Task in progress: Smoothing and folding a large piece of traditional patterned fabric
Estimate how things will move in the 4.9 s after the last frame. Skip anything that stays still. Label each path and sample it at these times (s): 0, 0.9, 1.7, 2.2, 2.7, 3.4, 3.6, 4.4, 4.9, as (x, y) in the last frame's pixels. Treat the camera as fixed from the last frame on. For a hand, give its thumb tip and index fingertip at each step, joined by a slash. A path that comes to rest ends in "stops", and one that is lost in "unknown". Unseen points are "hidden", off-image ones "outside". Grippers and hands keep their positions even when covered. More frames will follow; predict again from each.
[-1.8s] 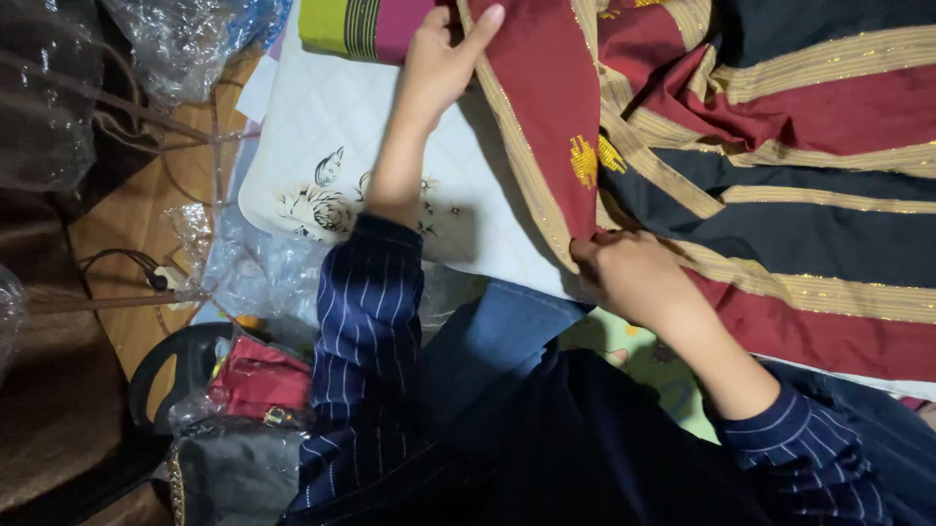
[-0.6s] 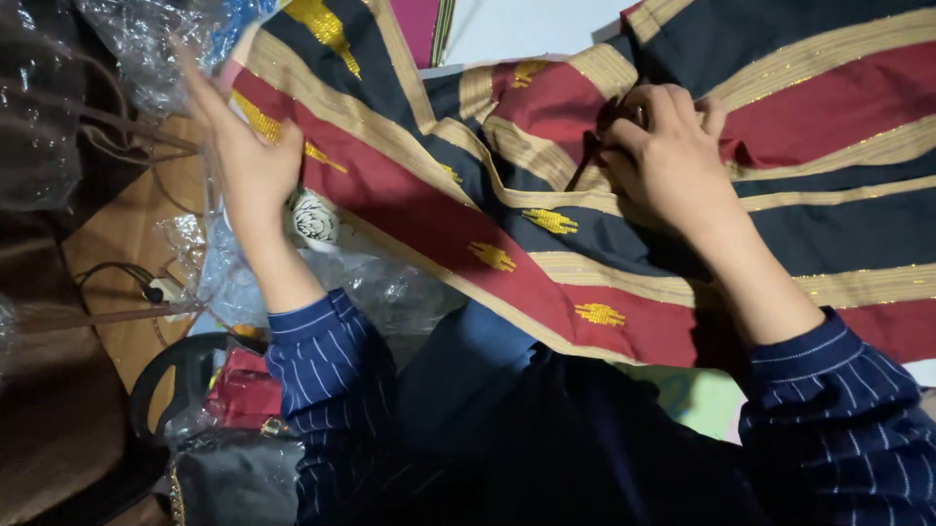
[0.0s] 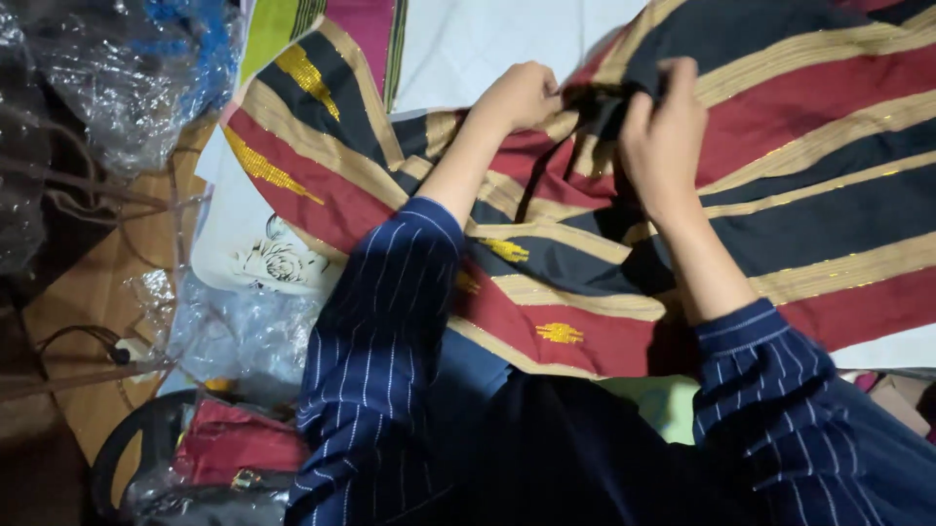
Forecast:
red, black and gold striped fabric: (614, 168) (636, 170) (592, 150) (617, 152) (615, 169) (581, 167) (571, 169) (525, 172) (496, 138)
left hand: (555, 104)/(551, 99) (395, 28)/(388, 14) (260, 114)/(231, 91) (449, 144)/(431, 118) (422, 196)/(410, 193) (440, 262)/(425, 209) (356, 243)/(324, 210) (313, 243)/(305, 224) (279, 180)/(288, 159)
right hand: (649, 99)/(658, 69) (695, 108)/(704, 63) (634, 92)/(632, 96) (649, 181)/(657, 136) (589, 235)/(595, 202) (447, 281)/(448, 225) (457, 278)/(461, 227) (342, 277)/(332, 235) (294, 201)/(284, 169)

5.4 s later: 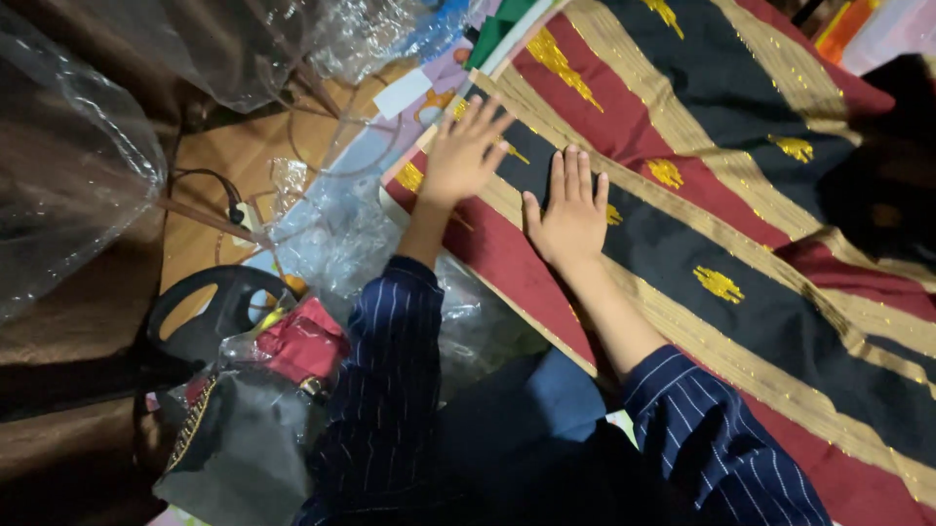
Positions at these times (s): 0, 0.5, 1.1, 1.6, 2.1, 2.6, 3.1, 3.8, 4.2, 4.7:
red, black and gold striped fabric: (782, 278) (810, 312) (808, 349) (829, 367) (846, 377) (854, 375) (872, 379) (905, 389) (873, 361) (899, 387)
left hand: (504, 143)/(509, 111) (523, 252)/(544, 233) (507, 281)/(476, 248) (467, 264)/(462, 262) (500, 278)/(496, 275) (542, 324)/(534, 311) (587, 352)/(578, 332) (762, 489)/(750, 484) (723, 450)/(717, 445) outside
right hand: (527, 194)/(564, 153) (534, 267)/(552, 217) (609, 367)/(615, 331) (582, 405)/(600, 359) (621, 426)/(622, 409) (631, 432)/(630, 436) (741, 495)/(739, 513) (761, 492)/(787, 505) outside outside

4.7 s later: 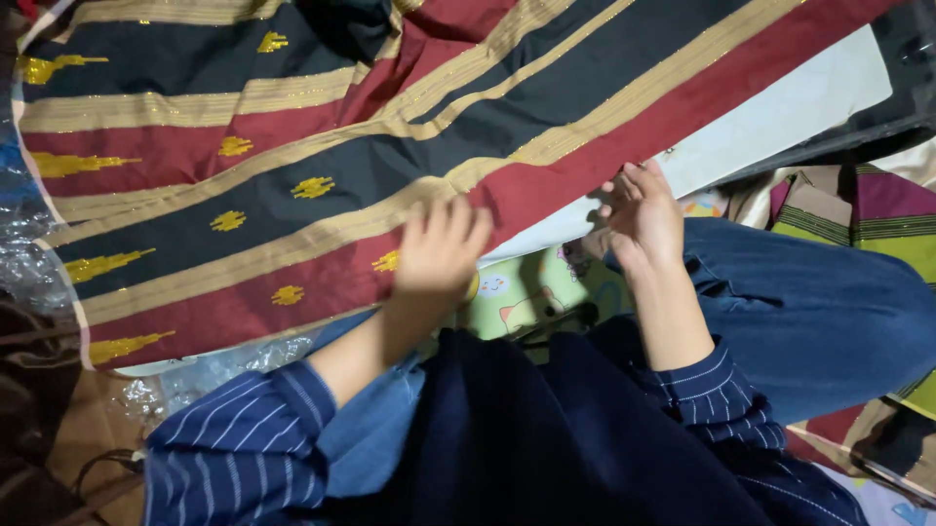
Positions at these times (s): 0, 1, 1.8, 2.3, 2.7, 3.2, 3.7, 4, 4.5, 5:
red, black and gold striped fabric: (395, 102) (411, 93) (457, 53) (423, 57) (433, 45) (492, 36) (425, 89) (413, 95) (405, 96) (409, 105)
left hand: (472, 219)/(479, 204) (481, 272)/(533, 234) (667, 47)/outside outside outside outside (531, 119)/(514, 76) (440, 136)/(429, 120) (457, 192)/(448, 143) (336, 170)/(300, 139)
right hand: (628, 159)/(644, 156) (816, 99)/(803, 80) outside/(935, 11) (831, 134)/(830, 133) (861, 107)/(852, 97) (924, 112)/outside (659, 126)/(660, 77) (632, 139)/(626, 92) (516, 176)/(508, 123) (486, 179)/(470, 135)

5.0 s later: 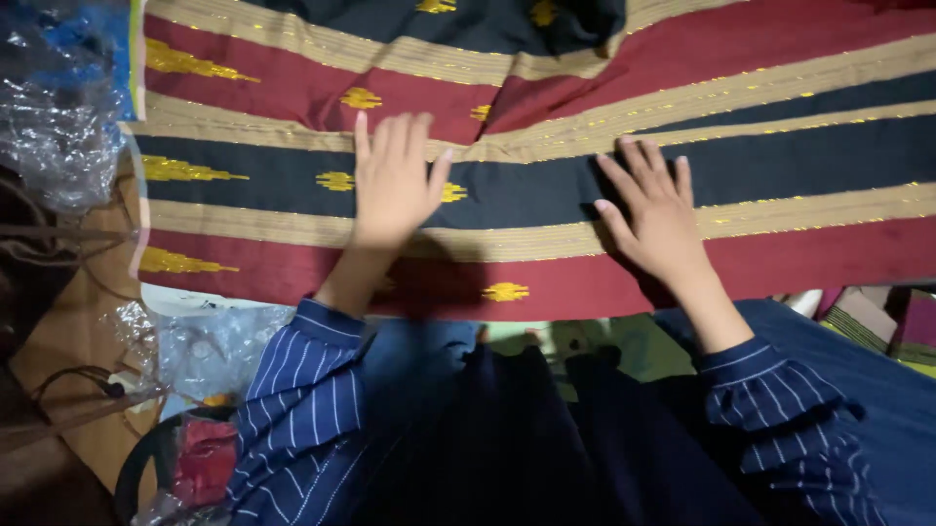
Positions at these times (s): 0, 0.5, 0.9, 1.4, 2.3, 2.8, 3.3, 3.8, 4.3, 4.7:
red, black and gold striped fabric: (548, 110) (556, 120) (554, 112) (560, 115) (569, 118) (576, 113) (554, 118) (543, 123) (535, 128) (545, 125)
left hand: (453, 153)/(429, 112) (415, 194)/(393, 177) (377, 155)/(322, 135) (293, 145)/(264, 98) (382, 145)/(381, 125) (417, 125)/(426, 102) (361, 145)/(357, 116) (194, 139)/(174, 153) (118, 159)/(117, 183) (178, 220)/(156, 227)
right hand: (598, 204)/(597, 156) (574, 185)/(576, 139) (572, 175)/(590, 128) (576, 171)/(590, 130) (597, 151)/(600, 119) (595, 151)/(595, 118) (460, 187)/(450, 144) (446, 212)/(447, 141) (446, 206)/(456, 141) (481, 176)/(491, 168)

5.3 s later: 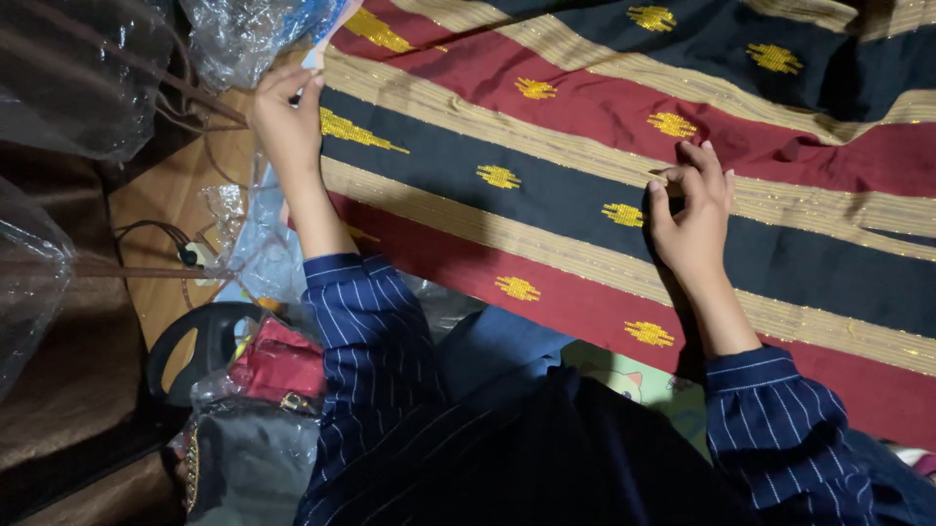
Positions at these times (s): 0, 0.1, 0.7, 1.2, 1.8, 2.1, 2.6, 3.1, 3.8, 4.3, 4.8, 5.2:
red, black and gold striped fabric: (731, 161) (733, 158) (759, 155) (796, 159) (782, 140) (783, 143) (783, 146) (763, 151) (754, 144) (766, 160) (771, 143) (772, 140)
left hand: (318, 79)/(311, 70) (305, 61)/(300, 55) (617, 189)/(647, 161) (630, 197)/(642, 153) (642, 147)/(654, 101) (729, 245)/(779, 207) (755, 373)/(778, 317) (702, 310)/(700, 314) (795, 236)/(830, 198) (762, 227)/(756, 215) (712, 200)/(667, 181) (684, 194)/(642, 157)
right hand: (653, 185)/(663, 183) (657, 184)/(665, 181) (626, 194)/(650, 144) (769, 243)/(803, 203) (848, 215)/(882, 184) (789, 247)/(825, 204) (846, 291)/(871, 251) (777, 375)/(789, 333) outside outside outside (923, 278)/outside

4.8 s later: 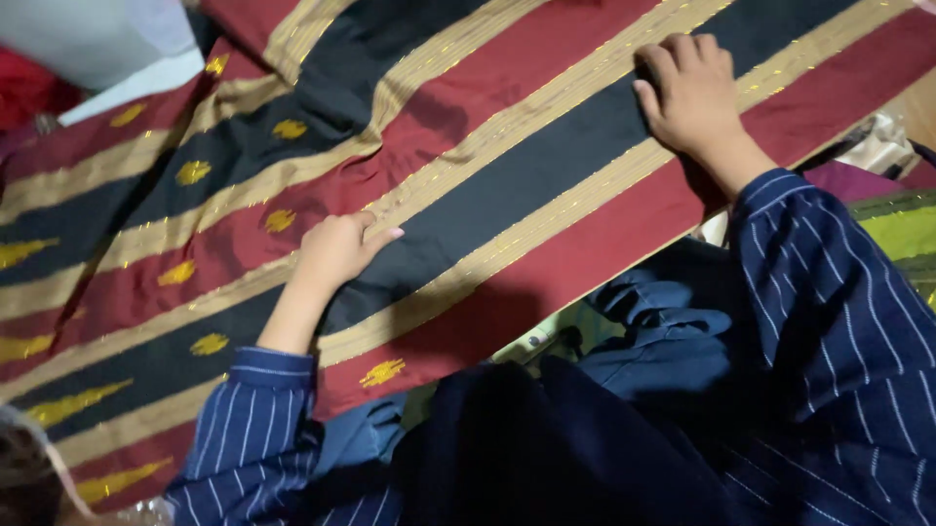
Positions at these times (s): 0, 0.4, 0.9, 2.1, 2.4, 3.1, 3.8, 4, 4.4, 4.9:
red, black and gold striped fabric: (380, 175) (374, 176) (374, 177) (369, 187) (367, 190) (367, 213) (334, 222) (346, 220) (330, 233) (343, 221)
left hand: (396, 232)/(363, 244) (368, 252)/(325, 250) (278, 296)/(247, 297) (148, 326)/(136, 343) (98, 360)/(103, 363) (27, 382)/(36, 384) (116, 399)/(116, 379) (114, 418)/(96, 405) (60, 427)/(64, 426) (62, 418)/(58, 408)
right hand: (641, 81)/(643, 48) (542, 170)/(517, 132) (492, 229)/(465, 187) (439, 239)/(414, 202) (439, 241)/(415, 204) (416, 291)/(389, 261) (290, 378)/(248, 352) (245, 397)/(202, 372) (226, 370)/(189, 351) (240, 318)/(239, 294)

